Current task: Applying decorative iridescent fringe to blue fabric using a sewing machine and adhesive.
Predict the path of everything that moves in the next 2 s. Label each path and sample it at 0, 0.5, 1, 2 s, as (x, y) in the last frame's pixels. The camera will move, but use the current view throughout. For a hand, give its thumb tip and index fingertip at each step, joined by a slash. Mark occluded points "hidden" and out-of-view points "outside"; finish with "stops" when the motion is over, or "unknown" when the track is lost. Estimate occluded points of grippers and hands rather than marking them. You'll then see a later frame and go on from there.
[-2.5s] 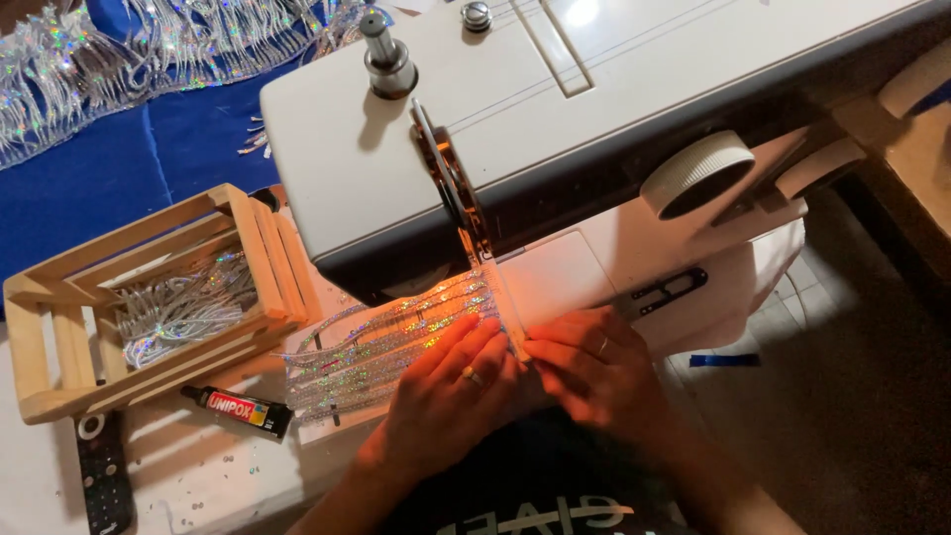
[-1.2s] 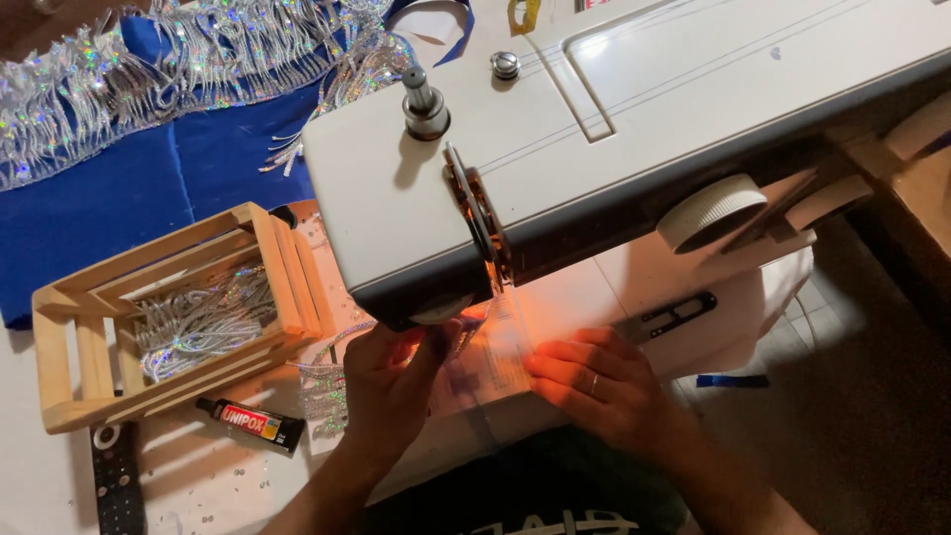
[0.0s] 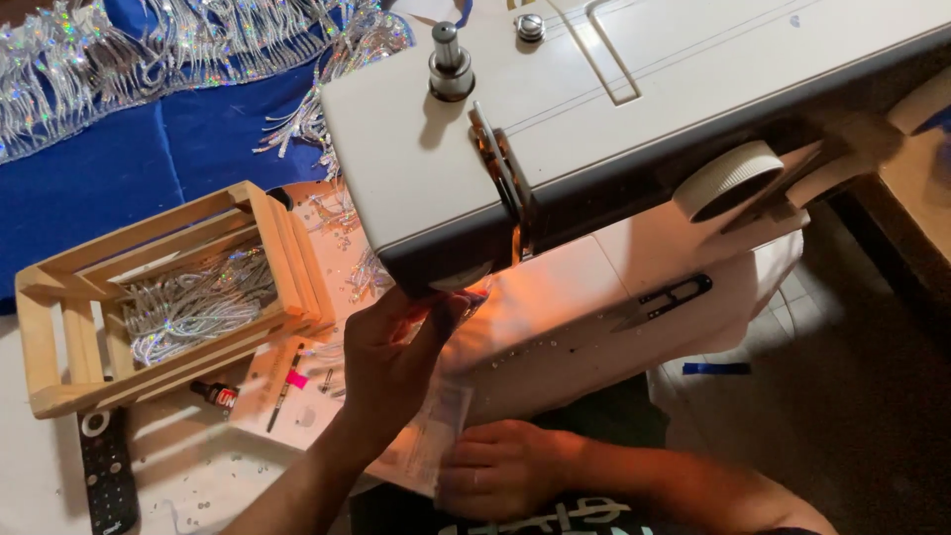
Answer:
iridescent silver sequin fringe strip: (371, 278) (445, 303) (367, 259) (456, 303)
left hand: (457, 300)/(467, 296) (438, 303)/(446, 293) (445, 314)/(435, 338) (486, 337)/(489, 337)
right hand: (451, 501)/(445, 496) (639, 470)/(635, 453) unknown

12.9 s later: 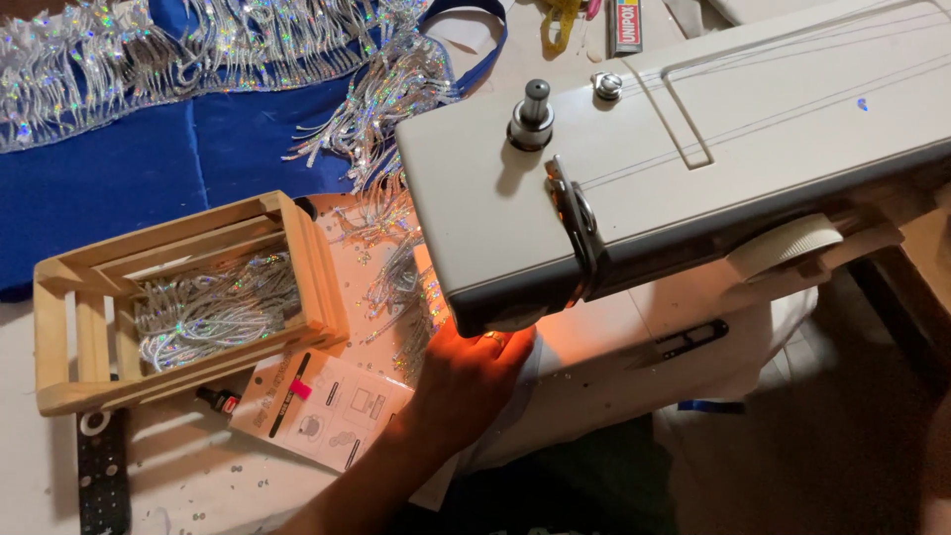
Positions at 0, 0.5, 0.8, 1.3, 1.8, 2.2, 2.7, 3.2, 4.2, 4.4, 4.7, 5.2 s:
iridescent silver sequin fringe strip: (404, 267) (403, 272) (399, 271) (399, 280) (384, 283) (383, 250) (389, 211) (389, 211) (389, 211) (389, 211) (408, 191) (349, 153)
left hand: (491, 329)/(510, 355) (482, 341)/(503, 370) (499, 347)/(507, 359) (489, 399)/(493, 389) (483, 455)/(481, 402) (432, 343)/(417, 323) (467, 432)/(458, 402) (401, 351)/(387, 337) (110, 160)/(87, 207) outside outside (2, 134)/outside

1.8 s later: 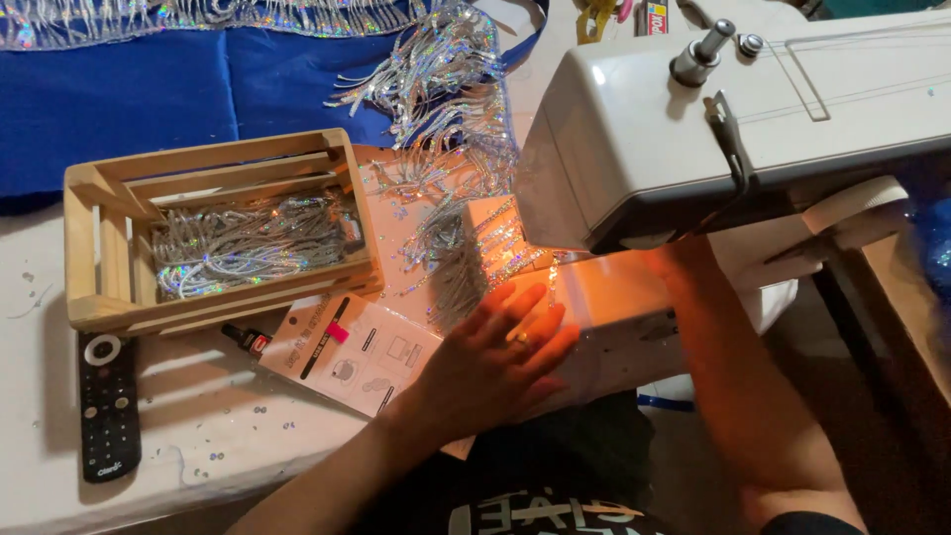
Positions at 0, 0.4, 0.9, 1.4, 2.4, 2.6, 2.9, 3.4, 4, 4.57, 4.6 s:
iridescent silver sequin fringe strip: (468, 223) (458, 196) (461, 161) (461, 161) (461, 161) (461, 161) (474, 146) (452, 93) (505, 130) (488, 152) (488, 152)
left hand: (570, 382)/(572, 335) (513, 284)/(503, 262) (553, 362)/(544, 336) (490, 285)/(480, 270) (301, 35)/(267, 79) outside/(118, 90) outside/(103, 12) outside/(120, 8) outside/(125, 0) outside/(138, 8) outside/(139, 9)
right hand: (630, 225)/(627, 223) (605, 234)/(602, 230) (609, 265)/(606, 257) (613, 277)/(608, 263) (546, 119)/(538, 102) (514, 121)/(523, 121) (510, 117)/(519, 121) outside outside outside/(557, 34) outside/(567, 46)

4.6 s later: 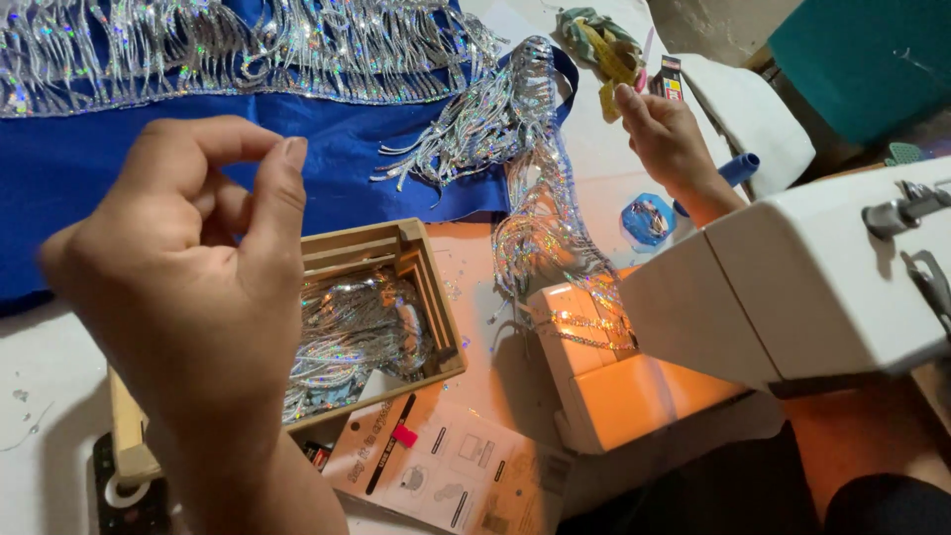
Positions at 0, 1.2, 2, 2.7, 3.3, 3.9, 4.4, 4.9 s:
flat plastic packet with printed card and pink sticker: (446, 468) (446, 468) (446, 468) (450, 477) (470, 484) (573, 530) (594, 461) (601, 462)
left hand: (287, 129)/(272, 160) (598, 519)/(593, 512) outside/(722, 453) outside/(534, 513) (537, 531)/(550, 503) outside (683, 489)/(701, 446) (686, 481)/(699, 437)
right hand: (618, 95)/(624, 137) (729, 522)/(758, 496) (704, 479)/(714, 436) (740, 454)/(726, 440) (746, 452)/(739, 429) (777, 460)/(766, 432) (785, 466)/(768, 435) (780, 454)/(769, 423)

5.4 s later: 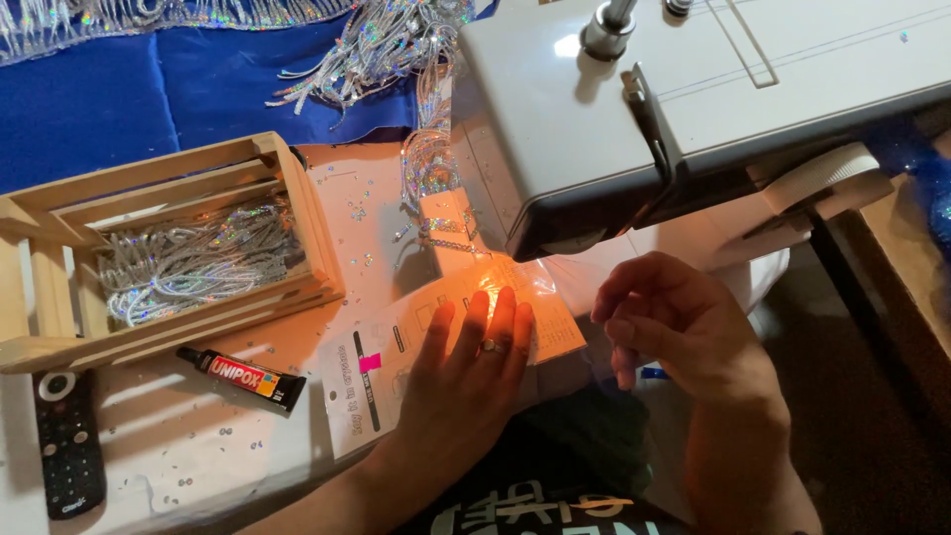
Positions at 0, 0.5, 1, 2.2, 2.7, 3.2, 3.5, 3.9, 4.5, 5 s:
left hand: (502, 355)/(525, 310) (501, 350)/(523, 307) (507, 344)/(526, 304) (538, 360)/(545, 308) (544, 362)/(550, 313) (551, 366)/(550, 315) (559, 366)/(550, 321) (555, 361)/(555, 317) (561, 342)/(565, 341) (543, 410)/(544, 393)
right hand: (614, 326)/(611, 295) (612, 330)/(610, 300) (608, 347)/(608, 319) (577, 399)/(577, 373) (588, 360)/(609, 355) (585, 313)/(595, 332) (585, 319)/(594, 335) (578, 335)/(577, 339) (570, 363)/(562, 357) (563, 357)/(579, 393)

